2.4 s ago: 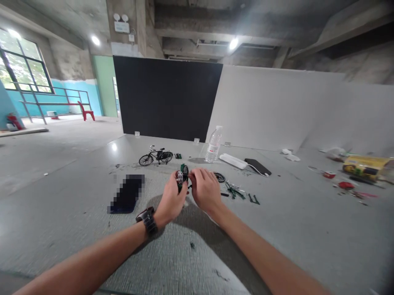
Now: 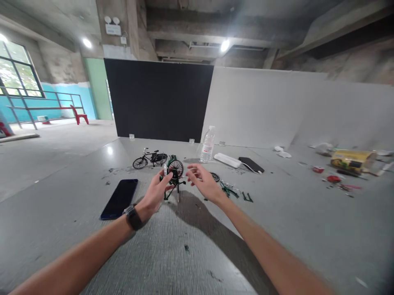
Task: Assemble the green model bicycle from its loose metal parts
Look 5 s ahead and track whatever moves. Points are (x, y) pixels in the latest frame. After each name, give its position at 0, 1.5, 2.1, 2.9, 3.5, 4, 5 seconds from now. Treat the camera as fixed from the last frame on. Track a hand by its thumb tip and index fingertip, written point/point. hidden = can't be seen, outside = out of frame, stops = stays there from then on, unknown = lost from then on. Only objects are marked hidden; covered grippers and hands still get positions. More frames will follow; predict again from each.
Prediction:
green model bicycle frame with rear wheel: (173, 175) (171, 182) (176, 181) (178, 178) (179, 179) (179, 179) (181, 185)
small green rear rack: (247, 197) (249, 199) (227, 190) (190, 174) (187, 174) (187, 174) (188, 185)
left hand: (173, 172)/(175, 171) (171, 177)/(170, 180) (176, 176)/(175, 181) (177, 178)/(178, 181) (177, 179)/(179, 174) (178, 180)/(180, 175) (173, 191)/(183, 177)
right hand: (187, 170)/(187, 169) (243, 199)/(253, 196) (205, 172)/(203, 171) (190, 172)/(189, 170) (188, 175)/(187, 173) (187, 176)/(186, 173) (189, 178)/(186, 181)

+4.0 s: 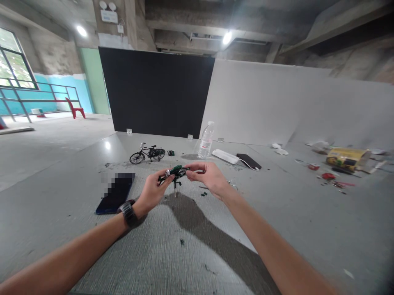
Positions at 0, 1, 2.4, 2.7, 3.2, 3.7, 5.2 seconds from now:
green model bicycle frame with rear wheel: (176, 175) (178, 181) (180, 183) (181, 183) (165, 165) (166, 169) (168, 171)
small green rear rack: (184, 170) (184, 180) (184, 184) (184, 185) (167, 154) (169, 155) (170, 160)
left hand: (175, 176)/(177, 170) (170, 186)/(180, 173) (170, 184)/(182, 174) (172, 185)/(183, 175) (162, 162)/(155, 172) (165, 166)/(165, 170) (167, 167)/(164, 176)
right hand: (185, 172)/(184, 168) (186, 173)/(183, 176) (187, 178)/(182, 179) (186, 179)/(182, 182) (177, 187)/(174, 189) (203, 170)/(198, 172) (198, 176)/(192, 176)

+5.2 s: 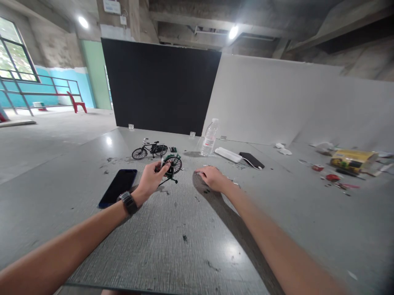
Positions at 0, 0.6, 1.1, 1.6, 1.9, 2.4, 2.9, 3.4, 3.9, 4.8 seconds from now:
left hand: (170, 164)/(167, 172) (171, 163)/(167, 172) (171, 164)/(168, 171) (171, 164)/(166, 173) (171, 164)/(169, 171) (169, 165)/(167, 172) (172, 167)/(175, 164) (173, 170)/(177, 161) stops
right hand: (201, 173)/(195, 173) (202, 172)/(195, 172) (202, 172)/(195, 172) (200, 170)/(193, 171) (193, 176)/(186, 177) (184, 169)/(176, 166) (185, 168)/(178, 167) (183, 169)/(183, 170) (186, 166)/(184, 172) (185, 167)/(182, 169)

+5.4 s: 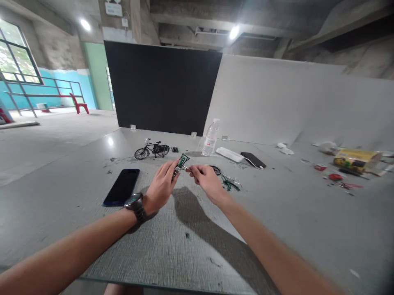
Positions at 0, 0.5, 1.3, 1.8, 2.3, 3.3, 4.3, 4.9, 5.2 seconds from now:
green model bicycle frame with rear wheel: (179, 167) (176, 168) (180, 184) stops
small green rear rack: (184, 159) (185, 163) (187, 181) (187, 182) (187, 182) hidden hidden hidden hidden
small black screwdriver: (218, 186) (218, 186) (214, 186) (209, 184) hidden hidden (175, 171) (180, 168) (179, 171)
left hand: (179, 173)/(182, 159) (175, 172)/(181, 159) (175, 186)/(184, 178) (175, 186)/(184, 179) (172, 188)/(184, 180) stops
right hand: (188, 163)/(186, 173) (206, 155)/(202, 162) (216, 179)/(211, 182) (216, 180)/(210, 184) (214, 180)/(209, 182) (187, 178)/(191, 181) (178, 169)/(182, 170) (186, 167)/(182, 158) (187, 165)/(182, 164)

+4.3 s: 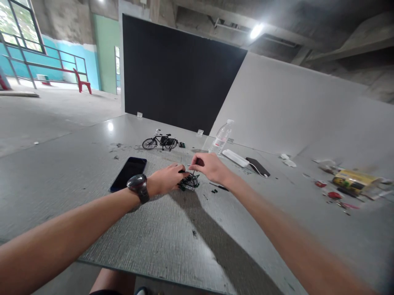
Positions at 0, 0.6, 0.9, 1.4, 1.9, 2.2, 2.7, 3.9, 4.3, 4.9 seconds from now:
green model bicycle frame with rear wheel: (188, 181) (188, 181) (188, 181) (188, 181) (188, 181) (188, 182) (188, 181) (189, 183) (190, 181) (200, 170)
small black screwdriver: (195, 169) (199, 166) (198, 169) (198, 170) (197, 169) (201, 167) (203, 167) hidden hidden hidden
left hand: (179, 185)/(189, 176) (179, 185)/(190, 177) (178, 184)/(190, 176) (178, 184)/(190, 176) (178, 184)/(189, 177) (178, 184)/(190, 177) (178, 184)/(189, 177) (185, 184)/(194, 175) (188, 185)/(197, 177) (189, 160)/(189, 152)
right hand: (190, 166)/(193, 168) (198, 165)/(194, 155) (200, 163)/(194, 161) (197, 162)/(195, 164) (196, 163)/(195, 165) (198, 163)/(197, 161) (200, 164)/(198, 165) (194, 183)/(193, 187) (198, 179)/(193, 184) (200, 161)/(200, 167)

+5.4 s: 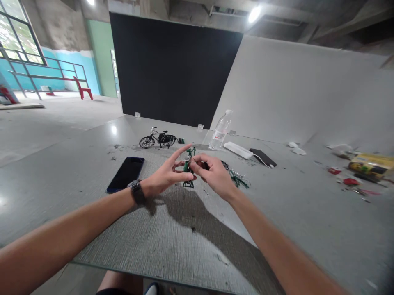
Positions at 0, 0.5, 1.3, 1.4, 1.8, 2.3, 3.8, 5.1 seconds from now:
green model bicycle frame with rear wheel: (188, 167) (185, 162) (187, 164) (188, 164) (189, 165) (190, 165) (191, 155) (192, 161)
left hand: (193, 177)/(191, 146) (193, 173)/(184, 145) (194, 175)/(189, 144) (192, 172)/(186, 144) (188, 166)/(192, 151) (189, 168)/(192, 153) (187, 153)/(190, 145) (189, 159)/(190, 160)
right hand: (188, 161)/(191, 169) (186, 163)/(185, 163) (189, 163)/(188, 165) (191, 163)/(189, 165) (193, 163)/(191, 166) (193, 163)/(192, 166) (193, 161)/(193, 153) (204, 152)/(204, 154)

